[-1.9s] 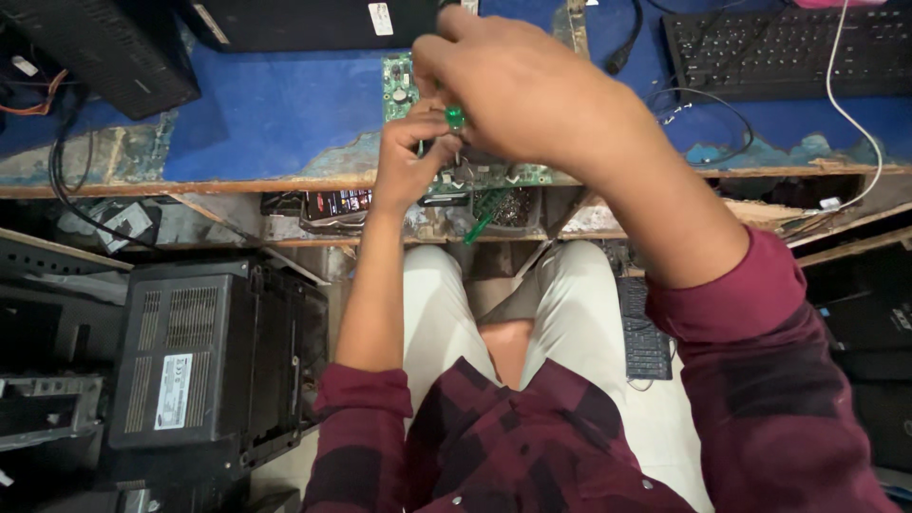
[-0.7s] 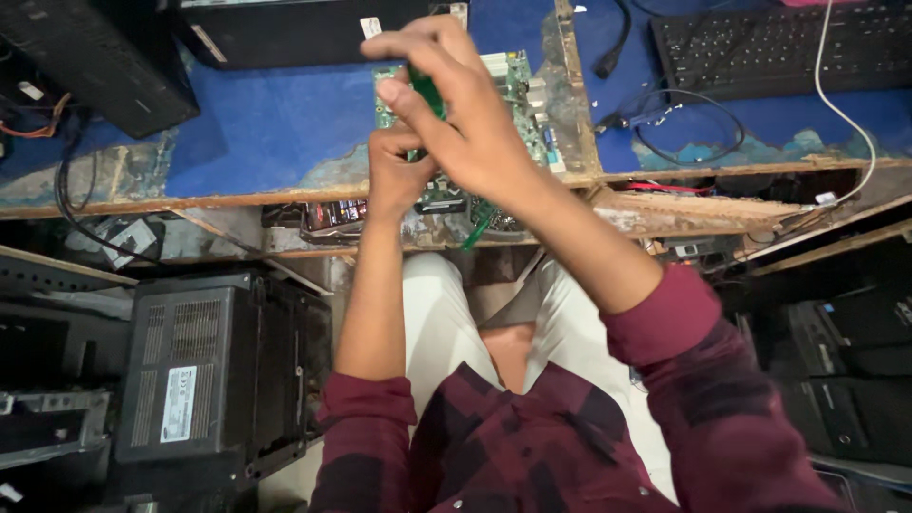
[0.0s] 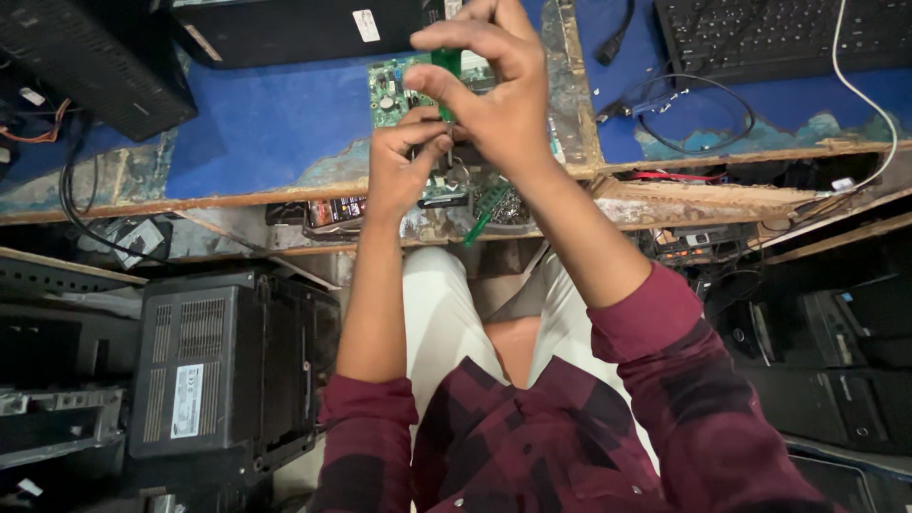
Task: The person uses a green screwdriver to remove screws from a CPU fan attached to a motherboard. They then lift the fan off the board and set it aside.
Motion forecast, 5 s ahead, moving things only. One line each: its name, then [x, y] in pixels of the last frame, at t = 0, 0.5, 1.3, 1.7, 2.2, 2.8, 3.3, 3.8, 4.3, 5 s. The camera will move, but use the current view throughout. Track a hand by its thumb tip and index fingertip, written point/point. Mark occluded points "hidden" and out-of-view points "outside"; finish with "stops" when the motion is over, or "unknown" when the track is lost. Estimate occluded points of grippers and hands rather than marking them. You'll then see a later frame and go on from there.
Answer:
green-handled screwdriver: [447, 114] [450, 114] [448, 116] [441, 118] [436, 121] [439, 117] [436, 109] [603, 37] [652, 51] [653, 47]
green motherboard with black CPU fan: [462, 131] [462, 131] [462, 131] [462, 131] [462, 131] [462, 131] [462, 131] [473, 125] [503, 117] [522, 144]
left hand: [451, 143]/[457, 131] [458, 148]/[463, 136] [453, 147]/[459, 139] [455, 153]/[459, 143] [453, 149]/[454, 142] [450, 139]/[448, 144] [451, 140]/[448, 136] [496, 164]/[462, 87] [531, 158]/[452, 76] [518, 166]/[461, 111]
right hand: [414, 74]/[420, 42] [426, 60]/[420, 39] [424, 51]/[426, 47] [408, 73]/[425, 47] [412, 81]/[412, 58] [413, 73]/[406, 40] [405, 79]/[409, 37] outside [709, 31]/[741, 6] [713, 23]/[727, 7]

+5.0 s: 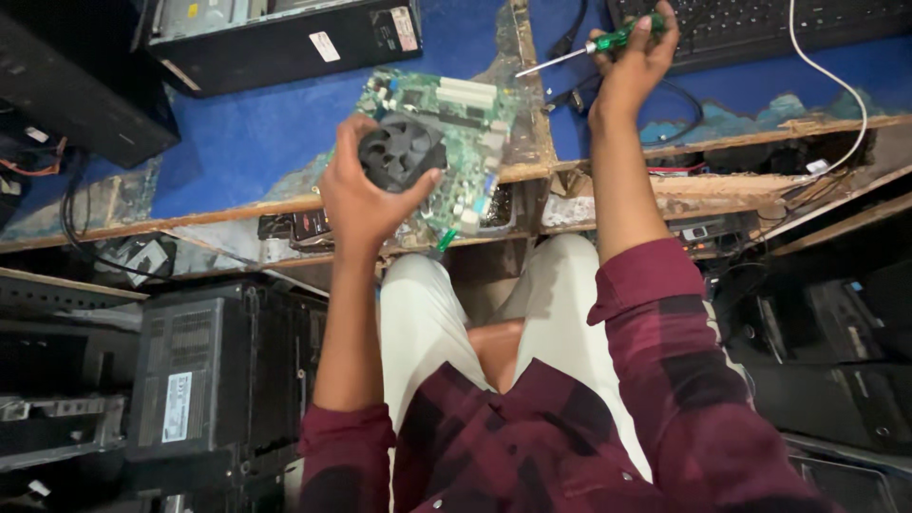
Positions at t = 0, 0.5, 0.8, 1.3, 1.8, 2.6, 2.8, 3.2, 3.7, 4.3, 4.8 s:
green-handled screwdriver: [594, 47] [592, 50] [594, 48] [588, 50] [597, 51] [432, 91] [431, 95] [407, 95] [438, 97] [420, 93] [415, 96]
green motherboard with black CPU fan: [433, 151] [448, 145] [449, 143] [452, 157] [453, 139] [443, 144] stops
left hand: [437, 173]/[373, 123] [420, 170]/[376, 111] [433, 183]/[384, 92] [414, 184]/[417, 109] [418, 155]/[398, 75] [403, 153]/[393, 91] stops
right hand: [647, 20]/[663, 3] [644, 19]/[660, 4] [643, 22]/[660, 4] [640, 23]/[656, 7] [647, 20]/[665, 2] [437, 57]/[436, 8] [409, 66]/[430, 12] [388, 71]/[390, 26] [414, 67]/[450, 14] [410, 62]/[415, 12] [395, 63]/[411, 18]

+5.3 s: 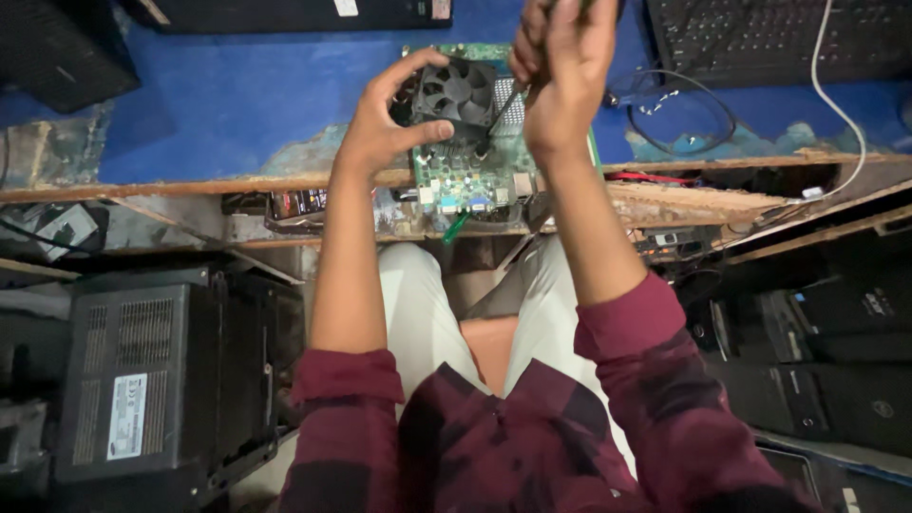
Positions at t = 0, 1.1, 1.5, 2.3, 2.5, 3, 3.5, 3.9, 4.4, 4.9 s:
green-handled screwdriver: [524, 78] [512, 69] [523, 74] [506, 68] [511, 65] [514, 63] [517, 58] [514, 65] [510, 61] [523, 19]
left hand: [453, 136]/[442, 65] [447, 128]/[436, 61] [448, 130]/[439, 63] [449, 125]/[438, 58] [448, 125]/[439, 60] [447, 128]/[436, 61] [452, 126]/[441, 62] [450, 125]/[439, 61] [451, 128]/[439, 64] [446, 114]/[435, 50]
right hand: [556, 7]/[549, 5] outside outside outside outside outside outside outside/[527, 33] [507, 34]/[516, 14] outside

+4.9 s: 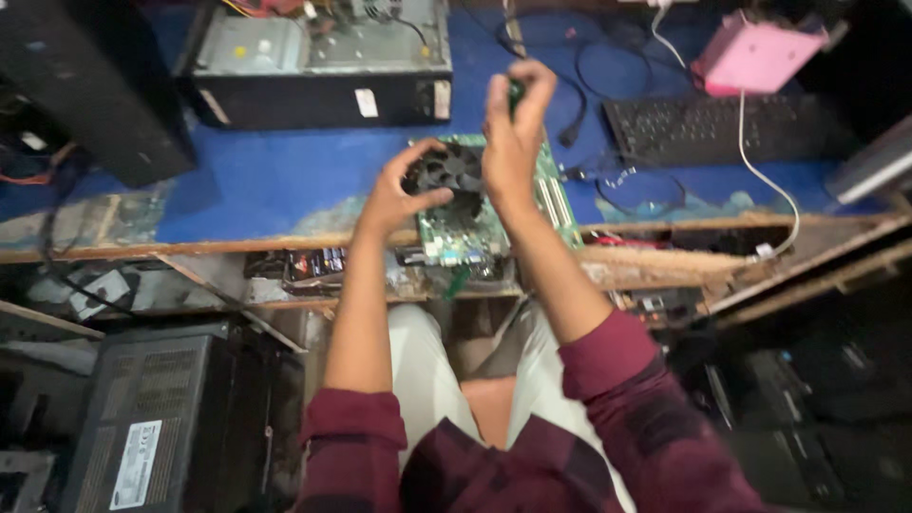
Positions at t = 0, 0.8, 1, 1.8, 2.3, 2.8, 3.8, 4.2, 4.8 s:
green-handled screwdriver: [506, 128] [504, 148] [504, 154] [504, 159] [499, 161] [503, 160] [507, 161] [504, 171] [508, 175]
left hand: [450, 198]/[441, 151] [454, 192]/[446, 153] [488, 179]/[485, 139] [495, 164]/[505, 149] [497, 161]/[502, 152] [504, 173]/[498, 149] [498, 181]/[501, 170] [499, 191]/[494, 182] [500, 195]/[496, 184]
right hand: [497, 86]/[508, 78] [499, 112]/[518, 97] [497, 112]/[513, 100] [535, 117]/[515, 114] [524, 112]/[513, 119] [537, 97]/[515, 108] [540, 70]/[526, 119] [566, 79]/[537, 135] [519, 126]/[517, 119]

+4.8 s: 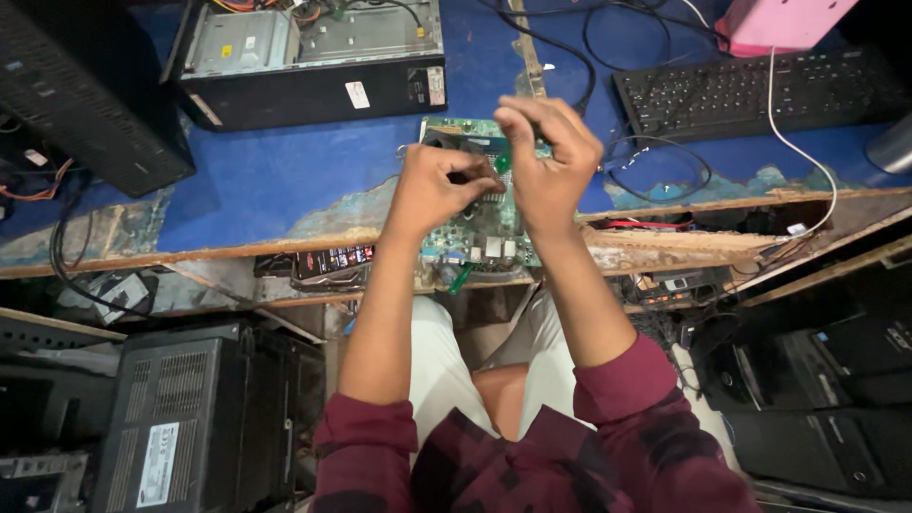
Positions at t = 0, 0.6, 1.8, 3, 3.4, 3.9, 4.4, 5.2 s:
green-handled screwdriver: [502, 164] [478, 165] [479, 164] [485, 162] [483, 169] [493, 156] [469, 161] [477, 161]
left hand: [495, 184]/[491, 172] [483, 187]/[476, 173] [477, 188]/[476, 175] [480, 188]/[477, 179] [489, 187]/[481, 177] [479, 182]/[484, 165] [463, 187]/[466, 180] [475, 184]/[472, 174]
right hand: [509, 111]/[507, 103] [481, 73]/[492, 137] [470, 117]/[470, 106] [462, 133]/[482, 115] [490, 140]/[477, 126] [519, 109]/[499, 110] [455, 137]/[459, 123] [491, 116]/[478, 106]

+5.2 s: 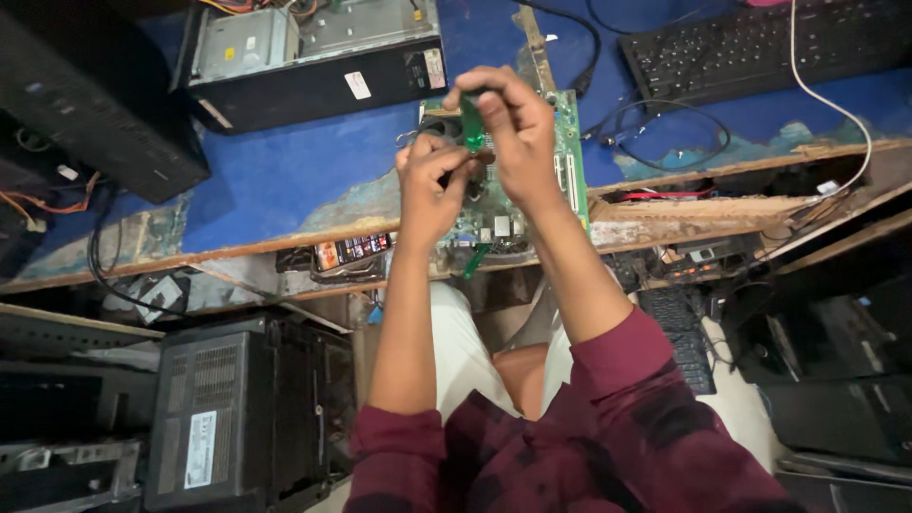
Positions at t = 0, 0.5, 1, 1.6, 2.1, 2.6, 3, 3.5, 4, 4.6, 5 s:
green-handled screwdriver: [475, 143] [480, 144] [483, 145] [481, 152] [483, 150] [483, 154] [485, 150] [482, 146] [486, 140] [581, 82] [522, 88]
left hand: [477, 167]/[474, 156] [472, 172]/[474, 156] [483, 171]/[477, 153] [469, 173]/[475, 159] [483, 171]/[477, 153] [483, 176]/[480, 160] [486, 172]/[477, 154] [483, 170]/[479, 156] [491, 169]/[478, 151] [470, 171]/[461, 112] [459, 176]/[459, 112]
right hand: [482, 94]/[469, 85] [455, 115]/[470, 94] [477, 110]/[486, 101] [460, 122]/[471, 100] [488, 128]/[480, 110] [513, 114]/[482, 125] [475, 117]/[484, 101] [517, 93]/[491, 103] [486, 99]/[499, 92] [636, 43]/[657, 4] [547, 46]/[553, 8]

